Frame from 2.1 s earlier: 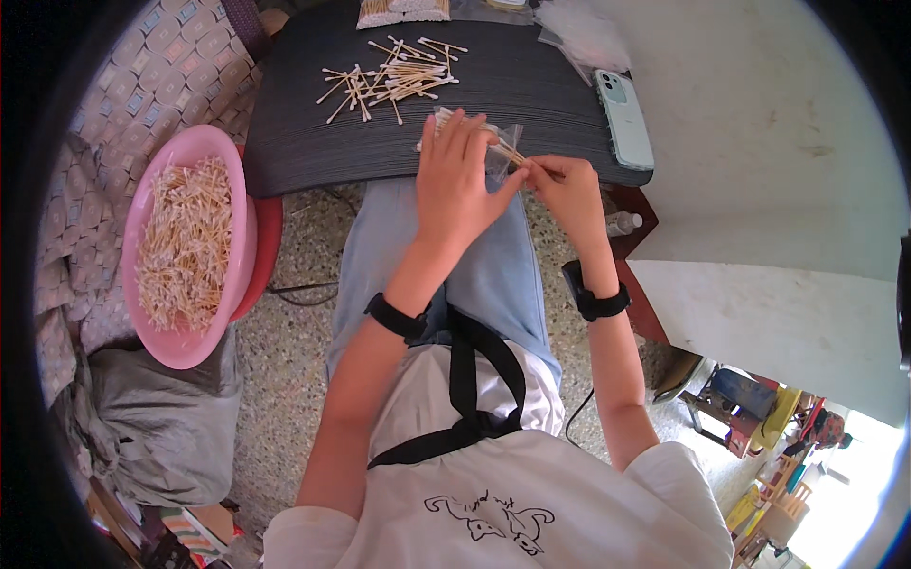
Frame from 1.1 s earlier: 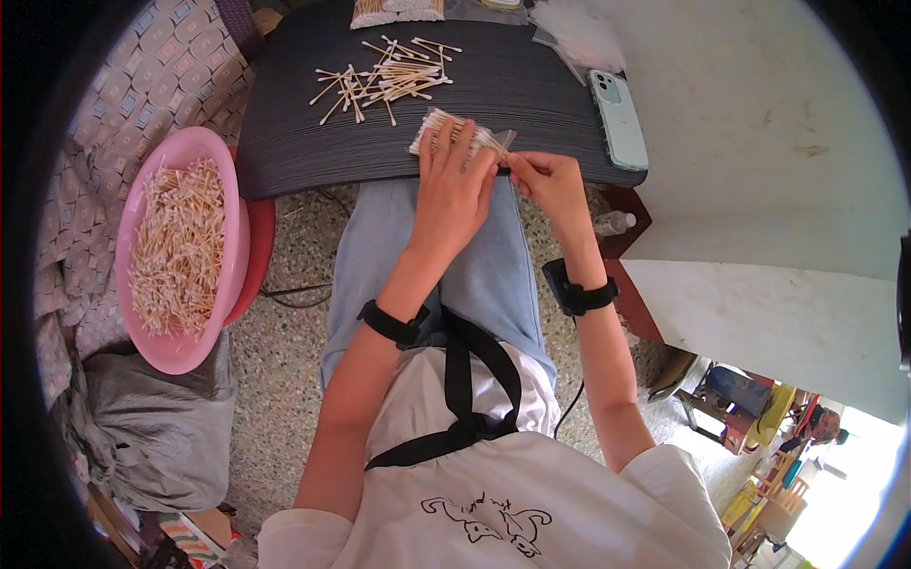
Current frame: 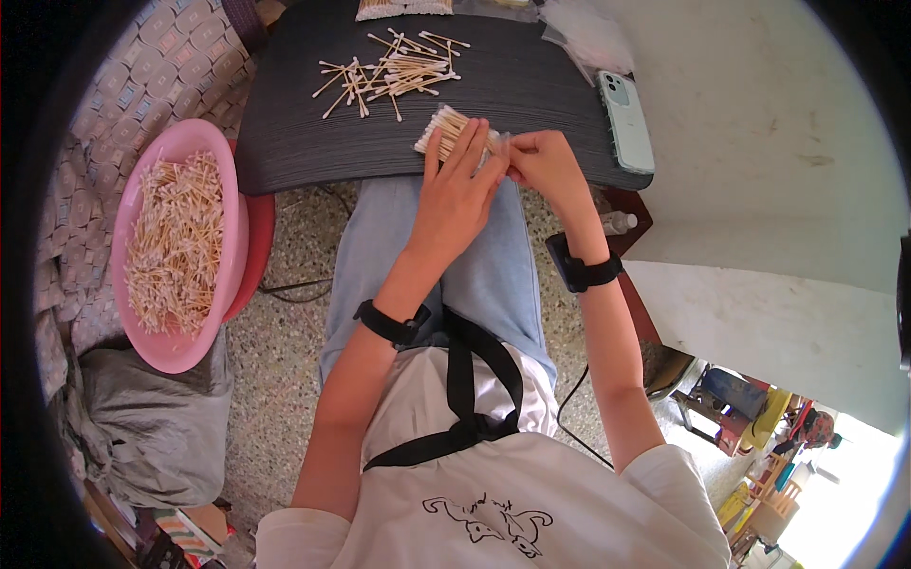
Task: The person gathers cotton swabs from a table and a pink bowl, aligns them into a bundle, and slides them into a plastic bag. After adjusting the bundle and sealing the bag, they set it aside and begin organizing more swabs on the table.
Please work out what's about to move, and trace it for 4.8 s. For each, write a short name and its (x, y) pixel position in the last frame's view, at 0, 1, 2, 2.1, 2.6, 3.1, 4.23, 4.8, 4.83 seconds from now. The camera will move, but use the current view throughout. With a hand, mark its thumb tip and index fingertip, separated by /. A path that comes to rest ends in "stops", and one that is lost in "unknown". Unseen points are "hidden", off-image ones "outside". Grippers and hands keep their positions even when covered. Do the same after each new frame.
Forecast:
clear zip bag of cotton swabs: (463, 139) (458, 136) (449, 135) (448, 135) (506, 159) (485, 141) (475, 128) (456, 157) (454, 159)
left hand: (494, 175)/(497, 158) (493, 166)/(491, 159) (484, 168)/(481, 162) (487, 173)/(482, 161) (458, 147)/(426, 106) (473, 156)/(468, 136) (462, 108)/(469, 112) (436, 105)/(445, 101) (433, 108)/(443, 103)
right hand: (505, 150)/(503, 164) (504, 157)/(500, 136) (491, 152)/(490, 141) (494, 152)/(492, 144) (553, 130)/(543, 128) (508, 156)/(505, 127) (494, 107)/(481, 112) (500, 110)/(494, 107) (501, 112)/(494, 110)

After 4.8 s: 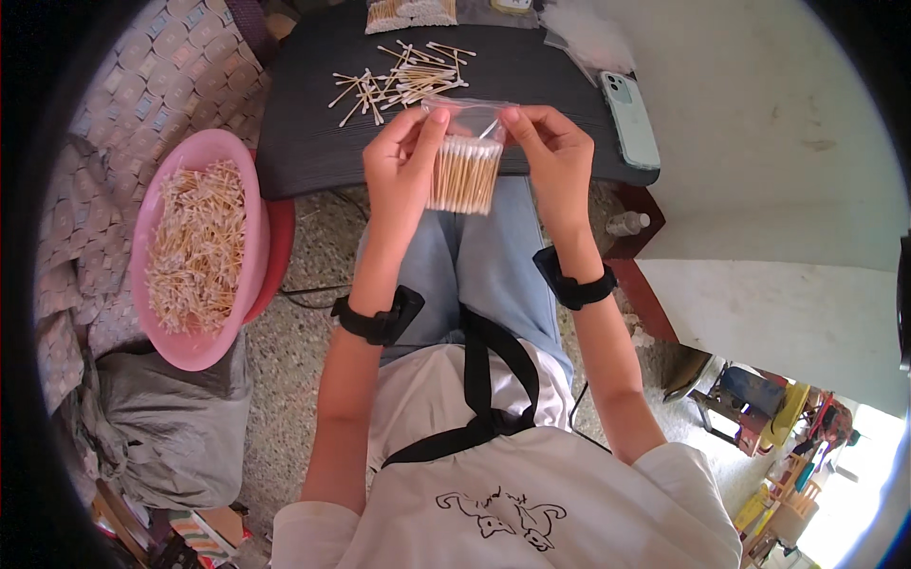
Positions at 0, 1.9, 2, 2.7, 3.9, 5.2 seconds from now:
clear zip bag of cotton swabs: (465, 159) (523, 125) (527, 123) (529, 110) stops
small bundle of cotton swabs: hidden hidden hidden (430, 91) (428, 109) (420, 141)
left hand: (444, 113)/(453, 109) (433, 121)/(436, 106) (425, 120)/(427, 106) (368, 122)/(365, 112) (375, 96)/(389, 82) (412, 120)/(435, 119)
right hand: (508, 115)/(502, 113) (539, 104)/(537, 109) (543, 102)/(544, 106) (451, 93)/(453, 89) (447, 116)/(438, 123) (445, 148)/(433, 141)

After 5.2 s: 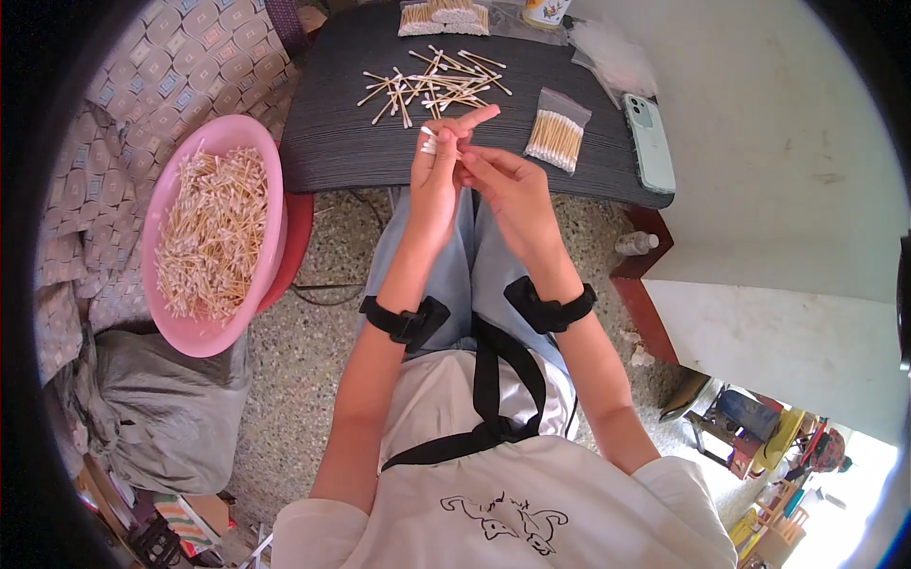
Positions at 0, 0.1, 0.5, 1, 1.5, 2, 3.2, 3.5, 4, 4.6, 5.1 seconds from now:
small bundle of cotton swabs: (450, 148) (455, 151) (472, 159) (481, 165) (473, 174) (476, 180) (480, 181) (483, 182) (482, 180) (487, 183) (489, 185)
left hand: (445, 127)/(466, 128) (448, 133)/(467, 129) (456, 146)/(466, 146) (473, 166)/(481, 167) (468, 168)/(477, 169) (473, 178)/(477, 172) stops
right hand: (473, 157)/(461, 150) (479, 157)/(472, 145) (491, 158)/(483, 143) (499, 148)/(482, 132) (493, 168)/(487, 158) (495, 177)/(490, 166) (497, 181)/(489, 169) (498, 180)/(490, 175) (499, 175)/(491, 176) (504, 180)/(496, 174) (512, 180)/(501, 184)

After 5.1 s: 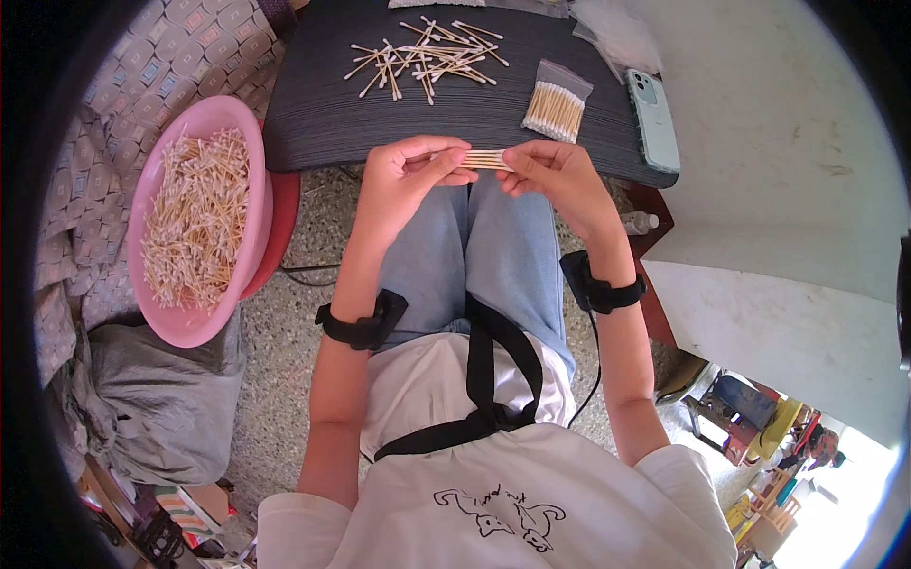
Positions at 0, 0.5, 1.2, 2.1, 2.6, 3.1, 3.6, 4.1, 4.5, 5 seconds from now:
clear zip bag of cotton swabs: (557, 101) (557, 101) (557, 101) (557, 101) (557, 101) (557, 101) (557, 101) (513, 123) (513, 124) (506, 119)
small bundle of cotton swabs: (484, 159) (484, 161) (499, 170) (488, 176) (483, 174) (502, 170) (601, 97) (555, 147) (571, 153) (565, 160)
left hand: (462, 152)/(468, 144) (465, 154)/(473, 146) (482, 162)/(491, 155) (468, 173)/(479, 162) (464, 173)/(474, 164) (484, 167)/(492, 157) (514, 164)/(517, 138) (519, 161)/(532, 131) (490, 140)/(507, 121) (527, 148)/(521, 144)
right hand: (509, 154)/(496, 157) (506, 157)/(496, 146) (557, 109)/(493, 96) (505, 179)/(494, 165) (505, 177)/(494, 163) (522, 180)/(520, 169) (610, 113)/(610, 109) (568, 153)/(569, 152) (581, 168)/(581, 164) (577, 174)/(577, 171)

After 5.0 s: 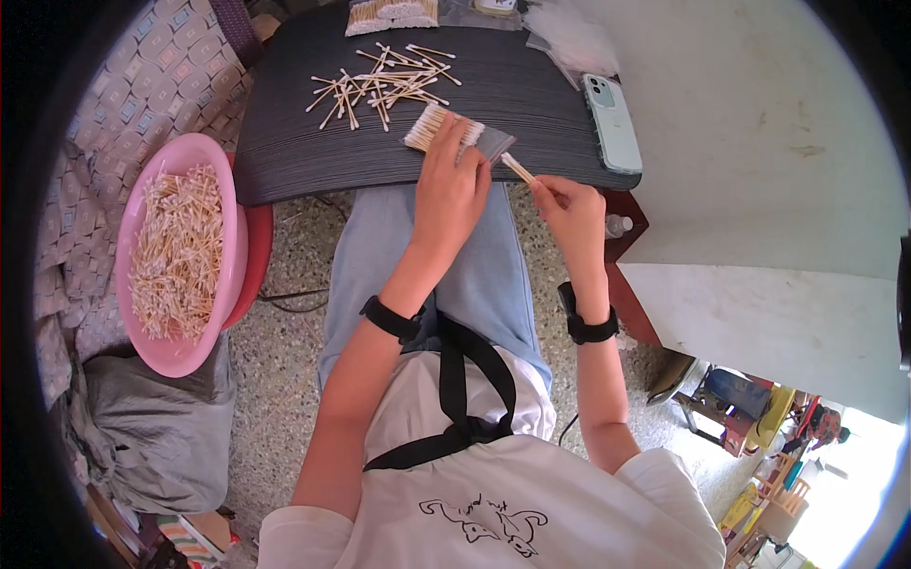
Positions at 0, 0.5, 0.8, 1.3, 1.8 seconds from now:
small bundle of cotton swabs: (522, 172) (498, 175) (491, 178) (482, 175) (464, 166)
left hand: (483, 164)/(476, 161) (483, 169)/(478, 163) (478, 174)/(476, 166) (477, 185)/(472, 167) (458, 181)/(447, 176)
right hand: (535, 184)/(536, 181) (507, 182)/(501, 185) (495, 184)/(487, 185) (487, 179)/(480, 183) (477, 178)/(471, 182)

